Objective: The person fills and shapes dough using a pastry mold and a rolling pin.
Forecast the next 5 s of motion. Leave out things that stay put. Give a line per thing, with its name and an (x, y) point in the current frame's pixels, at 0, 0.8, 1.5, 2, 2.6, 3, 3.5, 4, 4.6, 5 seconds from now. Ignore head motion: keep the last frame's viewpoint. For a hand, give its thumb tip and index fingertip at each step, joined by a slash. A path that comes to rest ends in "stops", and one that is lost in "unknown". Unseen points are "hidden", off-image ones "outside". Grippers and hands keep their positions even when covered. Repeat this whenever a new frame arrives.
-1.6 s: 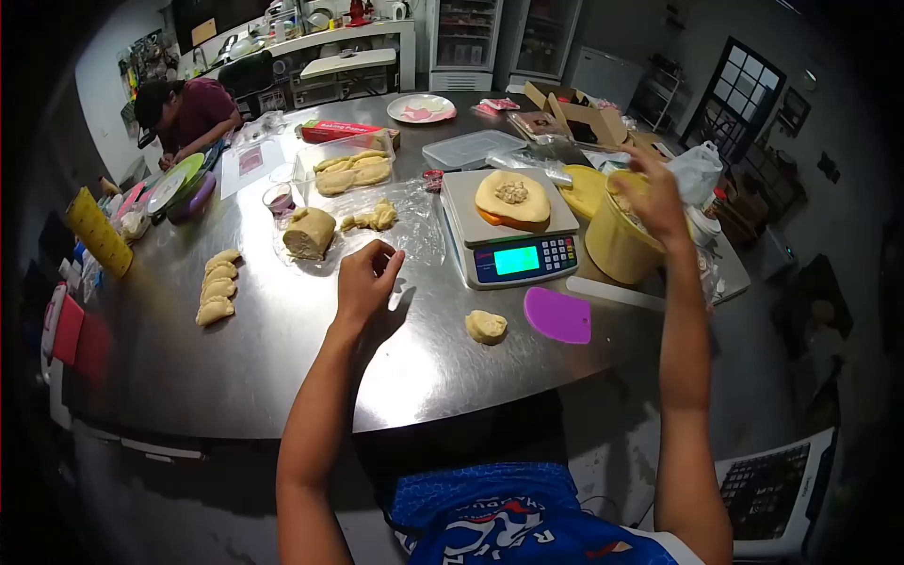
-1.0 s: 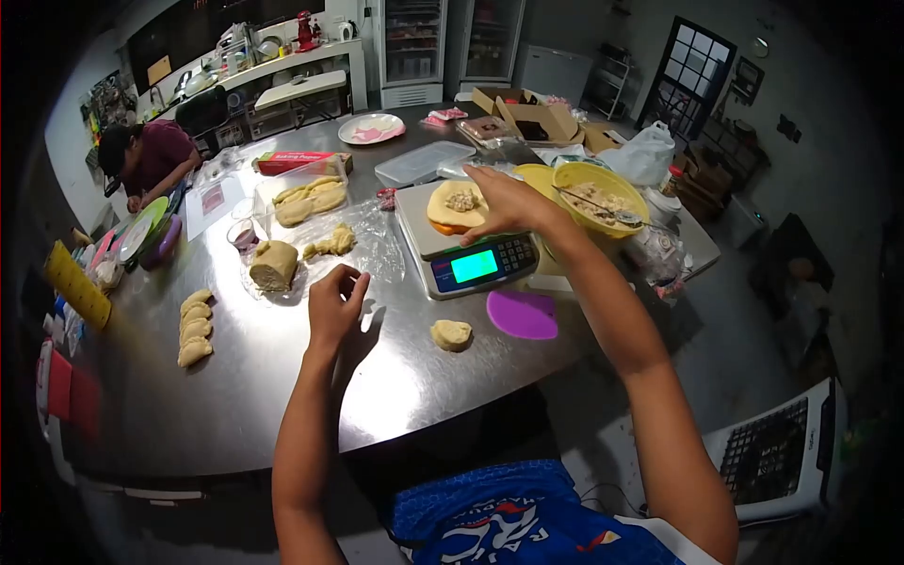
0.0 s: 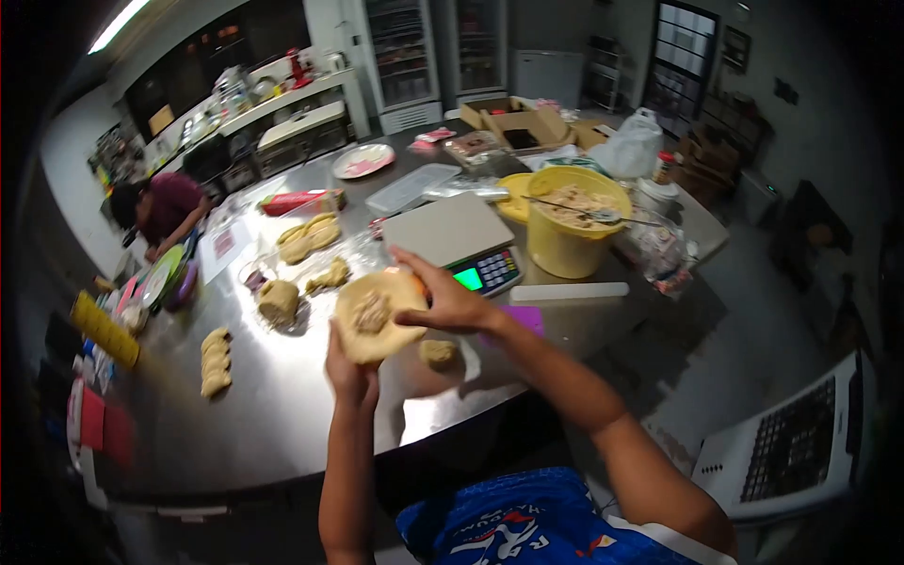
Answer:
orange pastry mold: (393, 311) (425, 399) (432, 421) (434, 443) (401, 429) (399, 424) (407, 426) (424, 434) stops
dough round with filling: (377, 314) (417, 401) (423, 417) (432, 436) (393, 424) (390, 418) (408, 420) (427, 430) stops
metal spoon: (621, 219) (621, 219) (621, 219) (621, 219) (621, 219) (621, 219) (621, 219) (604, 200) stops
left hand: (331, 320)/(356, 300) (354, 407)/(395, 386) (396, 436)/(414, 394) (428, 467)/(430, 408) (381, 452)/(399, 396) (369, 440)/(393, 397) (381, 456)/(385, 402) (401, 469)/(403, 411) (413, 475)/(403, 414) (415, 468)/(403, 408)
right hand: (398, 328)/(391, 256) (452, 348)/(426, 350) (494, 312)/(477, 325) (423, 381)/(452, 407) (428, 432)/(413, 393) (444, 496)/(401, 455) (649, 217)/(654, 213) (640, 194)/(634, 191) (647, 188)/(638, 184) (658, 187)/(655, 182)

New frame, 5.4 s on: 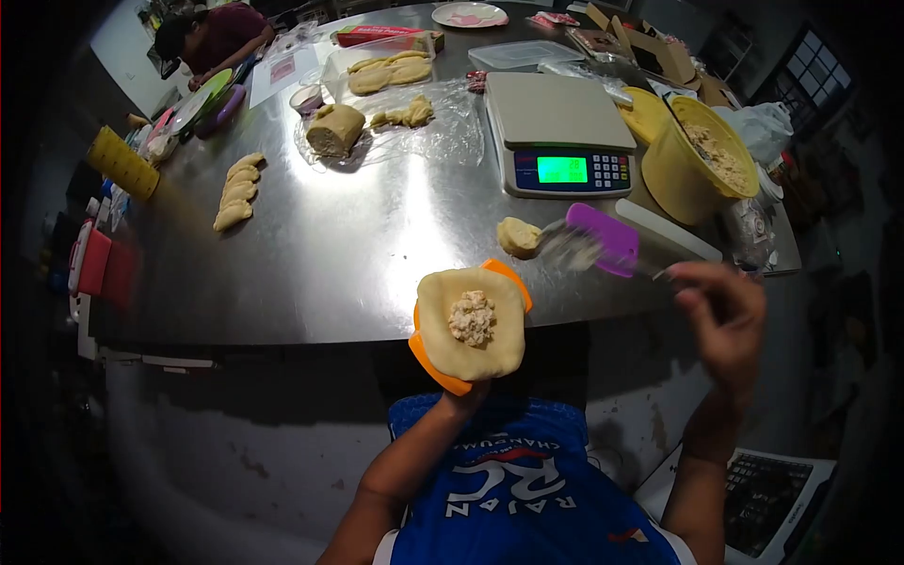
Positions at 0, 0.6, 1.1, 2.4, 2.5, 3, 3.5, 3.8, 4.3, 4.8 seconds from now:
orange pastry mold: (469, 328) (439, 337) (425, 340) (436, 345) (440, 347) (444, 340) (417, 337) (412, 332) (418, 331) (451, 339)
dough round with filling: (470, 322) (438, 332) (424, 336) (436, 343) (440, 347) (447, 339) (421, 331) (414, 328) (421, 331) (453, 340)
metal spoon: (600, 256) (479, 338) (463, 329) (481, 322) (479, 327) (485, 311) (443, 321) (459, 330) (468, 345) (495, 324)
left hand: (504, 341)/(464, 289) (480, 324)/(447, 307) (467, 325)/(446, 305) (389, 385)/(445, 288) (404, 379)/(451, 297) (443, 350)/(455, 293) (464, 321)/(409, 284) (460, 333)/(408, 294) (390, 375)/(413, 281) (425, 365)/(454, 290)
right hand: (684, 286)/(682, 271) (571, 364)/(548, 341) (564, 359)/(528, 333) (582, 298)/(543, 297) (571, 291)/(531, 294) (584, 285)/(545, 284) (549, 351)/(503, 325) (558, 362)/(513, 334) (568, 340)/(518, 333) (585, 299)/(552, 290)

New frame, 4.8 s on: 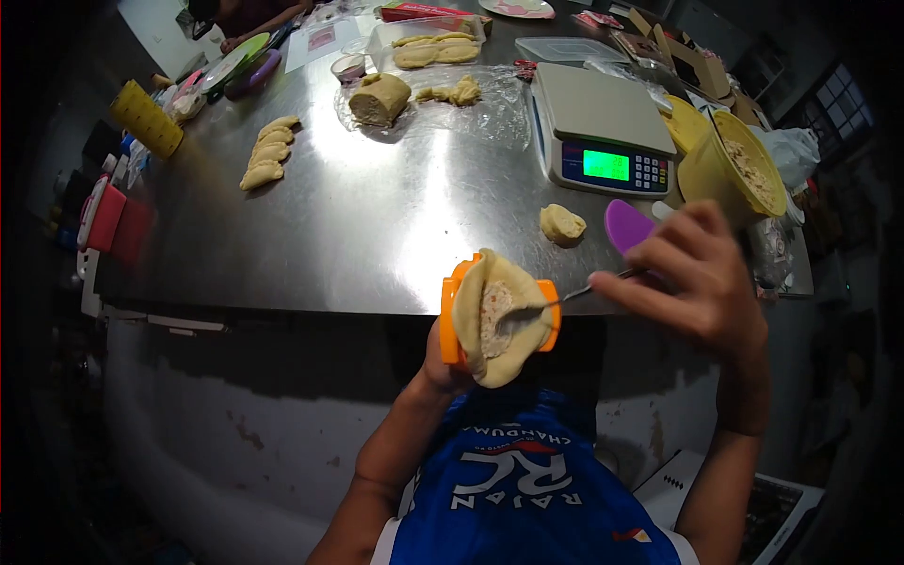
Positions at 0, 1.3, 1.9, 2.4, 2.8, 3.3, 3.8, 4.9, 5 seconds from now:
orange pastry mold: (497, 316) (506, 337) (513, 366) (467, 329) (484, 327) (546, 327) (543, 150) (519, 176) (520, 176)
dough round with filling: (500, 318) (507, 340) (509, 365) (465, 332) (478, 331) (552, 327) (545, 145) (524, 155) (524, 155)
metal spoon: (544, 305) (758, 188) stops
left hand: (474, 341)/(501, 269) (490, 361)/(515, 295) (535, 390)/(535, 344) (438, 349)/(465, 310) (476, 360)/(479, 305) (572, 349)/(550, 297) (559, 188)/(556, 151) (538, 199)/(536, 169) (537, 199)/(537, 169)
right hand: (641, 287)/(615, 273) (541, 394)/(563, 294) (546, 378)/(564, 338) (521, 363)/(533, 296) (535, 355)/(542, 290) (548, 364)/(557, 280) (557, 154)/(560, 129) (543, 158)/(540, 137) (542, 161)/(537, 124)

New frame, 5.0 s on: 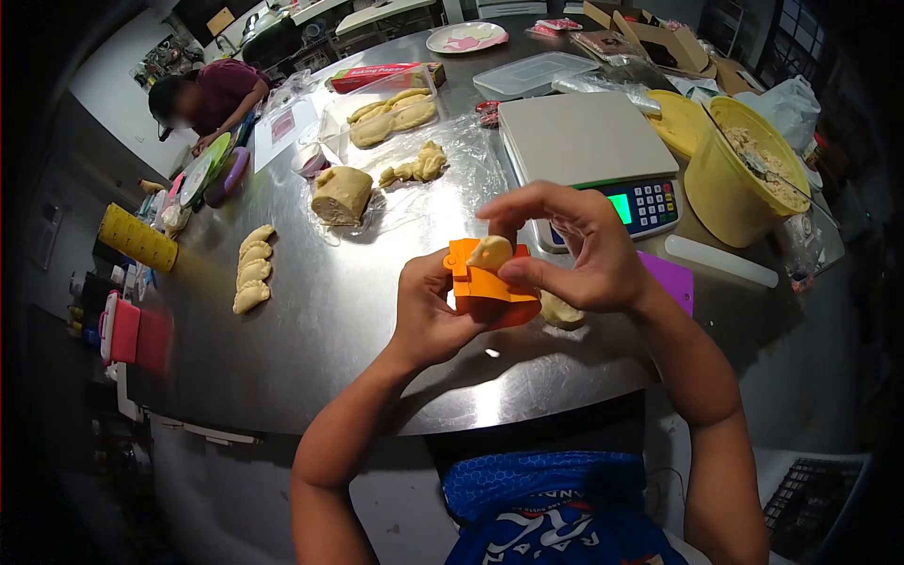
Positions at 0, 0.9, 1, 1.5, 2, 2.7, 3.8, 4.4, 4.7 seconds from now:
orange pastry mold: (490, 284) (501, 299) (507, 302) (486, 281) (476, 282) (472, 284) (458, 294) (448, 283) (442, 282)
dough round with filling: (490, 256) (508, 268) (523, 287) (488, 257) (484, 264) (470, 257) (465, 267) (461, 262) (452, 256)
left hand: (516, 309)/(510, 268) (510, 324)/(518, 283) (512, 325)/(520, 285) (508, 308)/(505, 259) (489, 307)/(481, 257) (488, 304)/(485, 256) (455, 301)/(468, 243) (444, 284)/(458, 233) (442, 283)/(454, 226)
right hand: (507, 274)/(489, 226) (526, 247)/(520, 240) (569, 190)/(567, 185) (504, 273)/(506, 250) (537, 227)/(536, 213) (513, 267)/(509, 254) (514, 289)/(510, 273) (509, 299)/(523, 278) (505, 303)/(516, 296)

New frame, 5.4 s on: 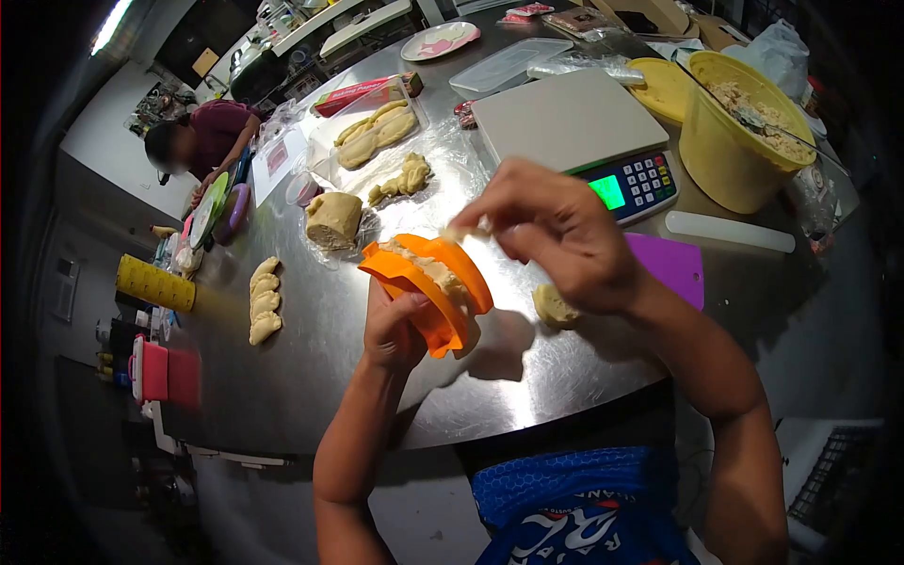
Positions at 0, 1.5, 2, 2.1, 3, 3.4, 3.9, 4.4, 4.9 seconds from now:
orange pastry mold: (428, 290) (406, 269) (415, 277) (417, 279) (416, 278) (416, 274) (418, 284) (424, 288) (418, 278)
dough round with filling: (436, 274) (397, 264) (408, 273) (410, 273) (412, 268) (415, 264) (423, 277) stops
right hand: (502, 222)/(468, 207) (493, 291)/(418, 252) (464, 294)/(433, 264) (464, 295)/(438, 267) (472, 297)/(442, 265) (465, 290)/(454, 268) (484, 275)/(472, 240) (472, 303)/(461, 281) (506, 241)/(518, 227)

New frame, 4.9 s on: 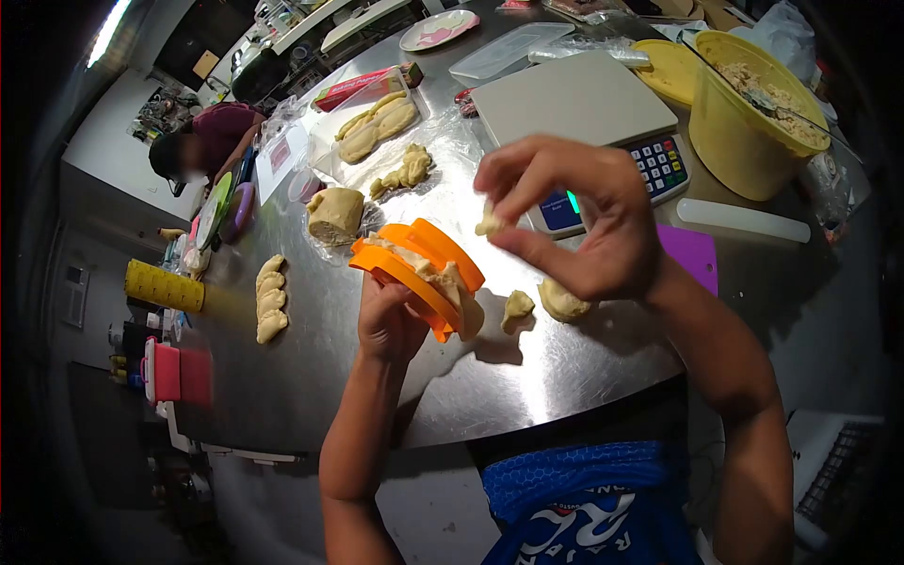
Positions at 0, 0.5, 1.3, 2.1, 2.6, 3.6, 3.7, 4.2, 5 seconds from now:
orange pastry mold: (417, 274) (407, 264) (404, 261) (394, 253) (370, 250) (359, 243) (369, 247) (385, 254) (391, 259)
dough round with filling: (424, 267) (419, 251) (423, 252) (417, 231) (399, 231) (385, 222) (396, 227) (409, 239) (411, 246)
strip of excess dough: hidden hidden hidden hidden (484, 231) (498, 265) (510, 283) (494, 249) (522, 165)
left hand: (404, 290)/(408, 233) (385, 265)/(403, 227) (379, 259)/(397, 221) (383, 251)/(381, 222) (346, 249)/(355, 222) (332, 242)/(345, 216) (343, 243)/(356, 215) (356, 249)/(378, 218) (368, 252)/(393, 221)
right hand: (501, 236)/(514, 221) (466, 269)/(421, 227) (498, 186)/(502, 191) (457, 282)/(456, 281) (481, 230)/(492, 242) (509, 282)/(539, 270) (501, 295)/(539, 276) (470, 269)/(473, 250) (514, 169)/(522, 184)

